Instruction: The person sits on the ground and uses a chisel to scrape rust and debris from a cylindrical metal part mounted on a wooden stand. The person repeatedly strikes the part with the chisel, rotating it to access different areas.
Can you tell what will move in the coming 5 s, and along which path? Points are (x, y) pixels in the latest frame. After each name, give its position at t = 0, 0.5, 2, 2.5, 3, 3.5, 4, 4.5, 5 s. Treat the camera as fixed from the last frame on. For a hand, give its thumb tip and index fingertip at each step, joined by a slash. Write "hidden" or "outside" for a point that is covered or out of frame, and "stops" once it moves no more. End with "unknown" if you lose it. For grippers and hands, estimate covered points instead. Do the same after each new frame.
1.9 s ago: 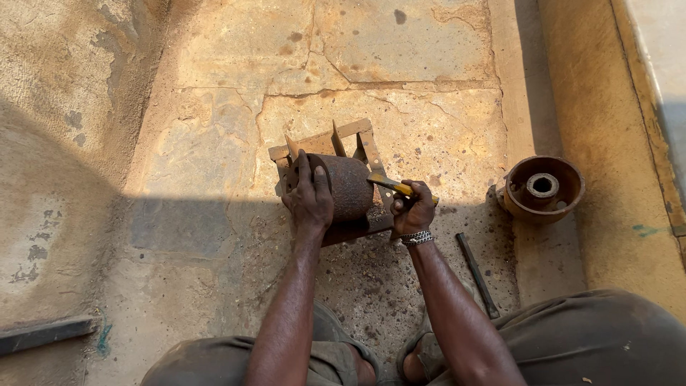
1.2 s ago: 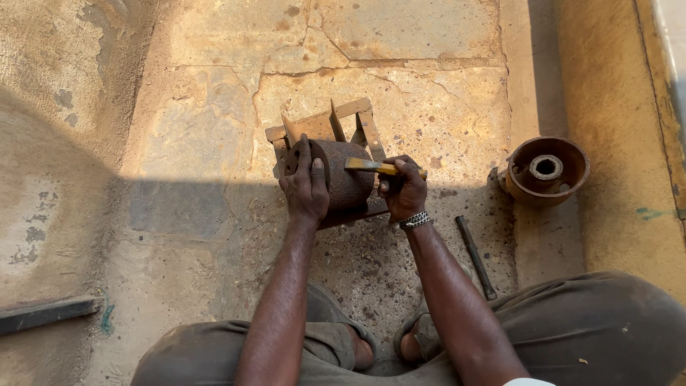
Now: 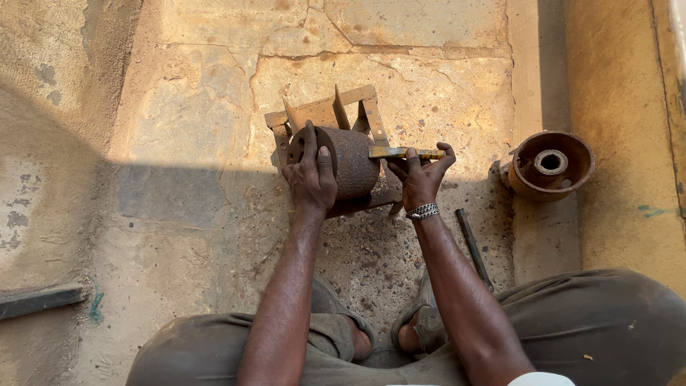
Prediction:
rusty metal cylinder with bolt holes: (337, 163) (334, 152) (346, 168) (352, 162) (350, 169) (360, 164) (345, 176) (352, 168) (356, 167)
yellow chisel: (407, 153) (406, 159) (388, 169) (410, 169) (408, 171) (411, 170) (427, 170) (445, 139) (392, 171)
left hand: (326, 143)/(304, 117) (313, 130)/(291, 114) (303, 153)/(310, 149) (289, 133)/(323, 118) (297, 137)/(319, 132) (346, 136)/(333, 120) (304, 126)/(293, 121) (341, 210)/(314, 138) (344, 204)/(331, 142)
right hand: (408, 143)/(440, 134) (408, 152)/(439, 145) (359, 207)/(380, 141) (371, 205)/(386, 151) (372, 201)/(386, 148) (387, 193)/(395, 154) (416, 156)/(414, 130) (436, 136)/(428, 130) (386, 168)/(385, 162)

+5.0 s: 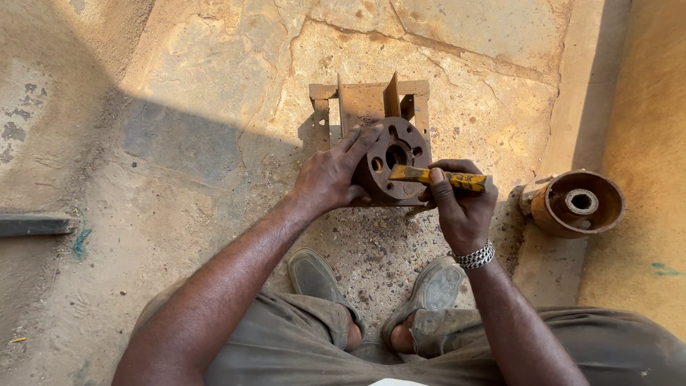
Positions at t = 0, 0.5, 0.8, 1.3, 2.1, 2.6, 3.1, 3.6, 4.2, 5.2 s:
yellow chisel: (439, 177) (426, 186) (420, 190) (417, 195) (418, 191) (418, 193) (418, 187) (417, 189) (431, 192) (413, 201)
left hand: (370, 196)/(374, 130) (371, 200)/(378, 132) (366, 198)/(361, 133) (383, 211)/(359, 131) (382, 204)/(358, 130) (379, 210)/(369, 128) stops
right hand: (435, 174)/(433, 166) (425, 180)/(423, 175) (415, 183)/(414, 177) (418, 188)/(416, 183) (418, 188)/(415, 181) (423, 191)/(420, 183) (421, 185)/(420, 179) (420, 186)/(419, 179) (422, 187)/(420, 181) (411, 197)/(409, 193)

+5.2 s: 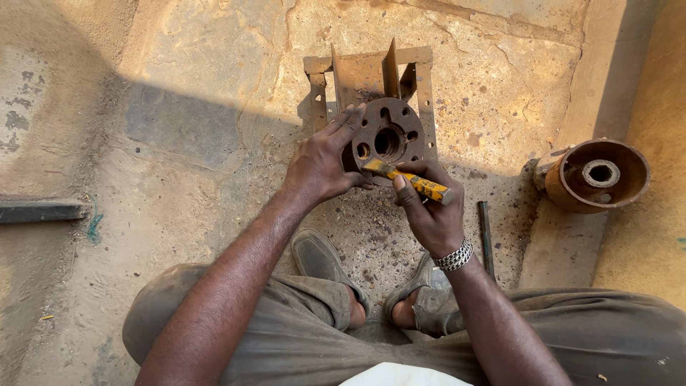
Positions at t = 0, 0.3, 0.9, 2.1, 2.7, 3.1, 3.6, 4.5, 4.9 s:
rusty metal cylinder with bolt holes: (384, 143) (385, 140) (384, 140) (384, 139) (383, 142) (381, 144) (386, 146) (365, 161) (373, 135)
yellow chisel: (407, 180) (428, 177) (423, 173) (433, 169) (440, 170) (415, 184) (414, 191) (394, 187) (427, 162)
left hand: (376, 191)/(364, 104) (375, 191)/(363, 104) (374, 190)/(362, 102) (372, 190)/(360, 102) (374, 193)/(360, 105) (373, 193)/(361, 105) (372, 196)/(361, 108) (359, 211)/(339, 121) (365, 179)/(350, 96)
right hand: (404, 176)/(404, 171) (418, 173)/(417, 165) (416, 171)/(413, 164) (423, 162)/(418, 157) (427, 164)/(421, 161) (407, 173)/(403, 169) (403, 186)/(405, 179) (377, 189)/(433, 155) (407, 165)/(462, 152)

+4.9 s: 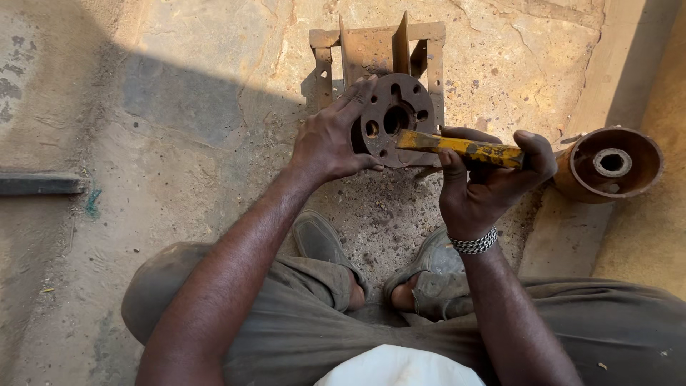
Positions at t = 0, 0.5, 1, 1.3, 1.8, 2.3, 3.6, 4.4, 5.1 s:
yellow chisel: (459, 149) (435, 144) (426, 145) (427, 142) (423, 142) (427, 142) (431, 147) (435, 159) (451, 155)
right hand: (434, 152)/(500, 137) (418, 142)/(471, 118) (414, 141)/(462, 114) (417, 142)/(460, 120) (414, 143)/(456, 117) (424, 144)/(467, 121) (428, 145)/(470, 130) (427, 162)/(469, 154) (439, 158)/(484, 148)

